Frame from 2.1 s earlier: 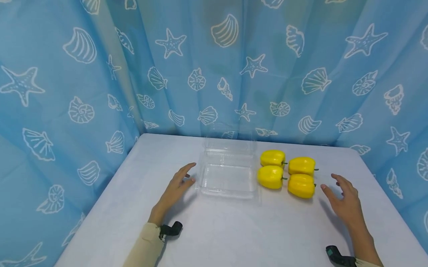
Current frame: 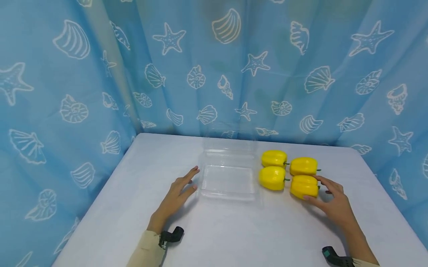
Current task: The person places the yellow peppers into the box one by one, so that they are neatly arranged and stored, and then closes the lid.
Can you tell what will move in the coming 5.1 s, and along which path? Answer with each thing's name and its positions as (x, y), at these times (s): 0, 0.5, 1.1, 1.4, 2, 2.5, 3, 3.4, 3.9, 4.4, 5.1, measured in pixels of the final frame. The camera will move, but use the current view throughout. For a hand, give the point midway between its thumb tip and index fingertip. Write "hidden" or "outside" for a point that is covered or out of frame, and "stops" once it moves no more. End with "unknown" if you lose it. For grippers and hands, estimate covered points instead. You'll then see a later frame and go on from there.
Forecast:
yellow bell pepper: (304, 188) (307, 184) (304, 180) (301, 179) (298, 177) (295, 174) (288, 171) (282, 169) (275, 168) (268, 166) (257, 165)
right hand: (308, 183) (311, 179) (309, 176) (306, 175) (304, 173) (300, 171) (292, 168) (286, 166) (280, 163) (273, 162) (261, 161)

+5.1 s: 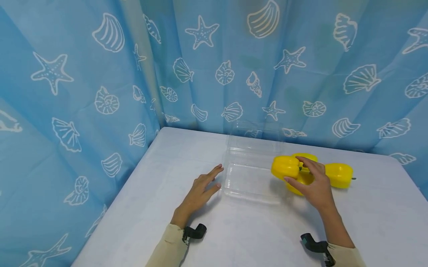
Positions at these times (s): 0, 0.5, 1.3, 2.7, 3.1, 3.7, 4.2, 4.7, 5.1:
yellow bell pepper: (286, 168) (276, 166) (262, 166) (246, 164) (243, 164) (240, 165) stops
right hand: (291, 164) (282, 163) (267, 163) (251, 161) (249, 161) (246, 161) (244, 162) (245, 162) (252, 162)

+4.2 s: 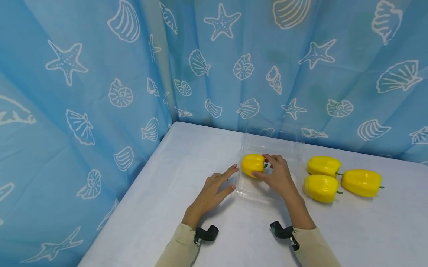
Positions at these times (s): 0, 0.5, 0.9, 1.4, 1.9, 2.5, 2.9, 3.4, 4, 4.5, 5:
right hand: (260, 162) (261, 163) (269, 164) (282, 167) (295, 170) (306, 170) (317, 173) (325, 174) (329, 180) (328, 182) (332, 182)

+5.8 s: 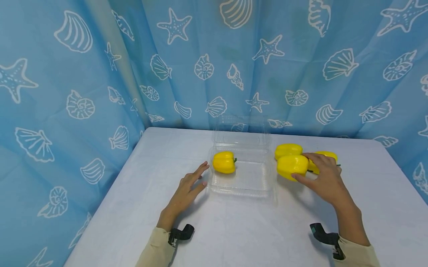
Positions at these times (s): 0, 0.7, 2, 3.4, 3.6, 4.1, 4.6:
yellow bell pepper: (292, 168) (291, 164) (277, 159) (264, 157) (261, 156) (256, 155) (254, 158)
right hand: (297, 164) (296, 160) (282, 155) (270, 153) (267, 152) (261, 152) (259, 153)

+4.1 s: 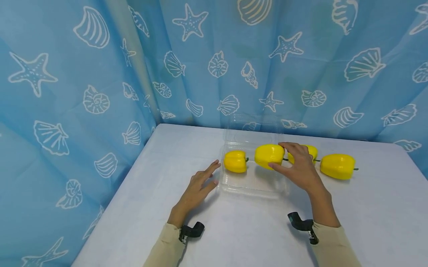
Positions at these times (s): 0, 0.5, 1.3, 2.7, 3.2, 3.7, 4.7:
yellow bell pepper: (270, 156) (267, 159) (265, 162) stops
right hand: (275, 153) (272, 155) (270, 158) (269, 160) (276, 157) (283, 156) (302, 154)

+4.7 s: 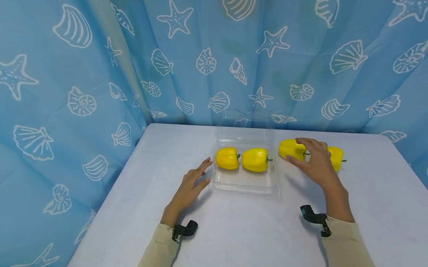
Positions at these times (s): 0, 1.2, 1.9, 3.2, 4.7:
right hand: (291, 148) (313, 148) (322, 147) (331, 152) (337, 150)

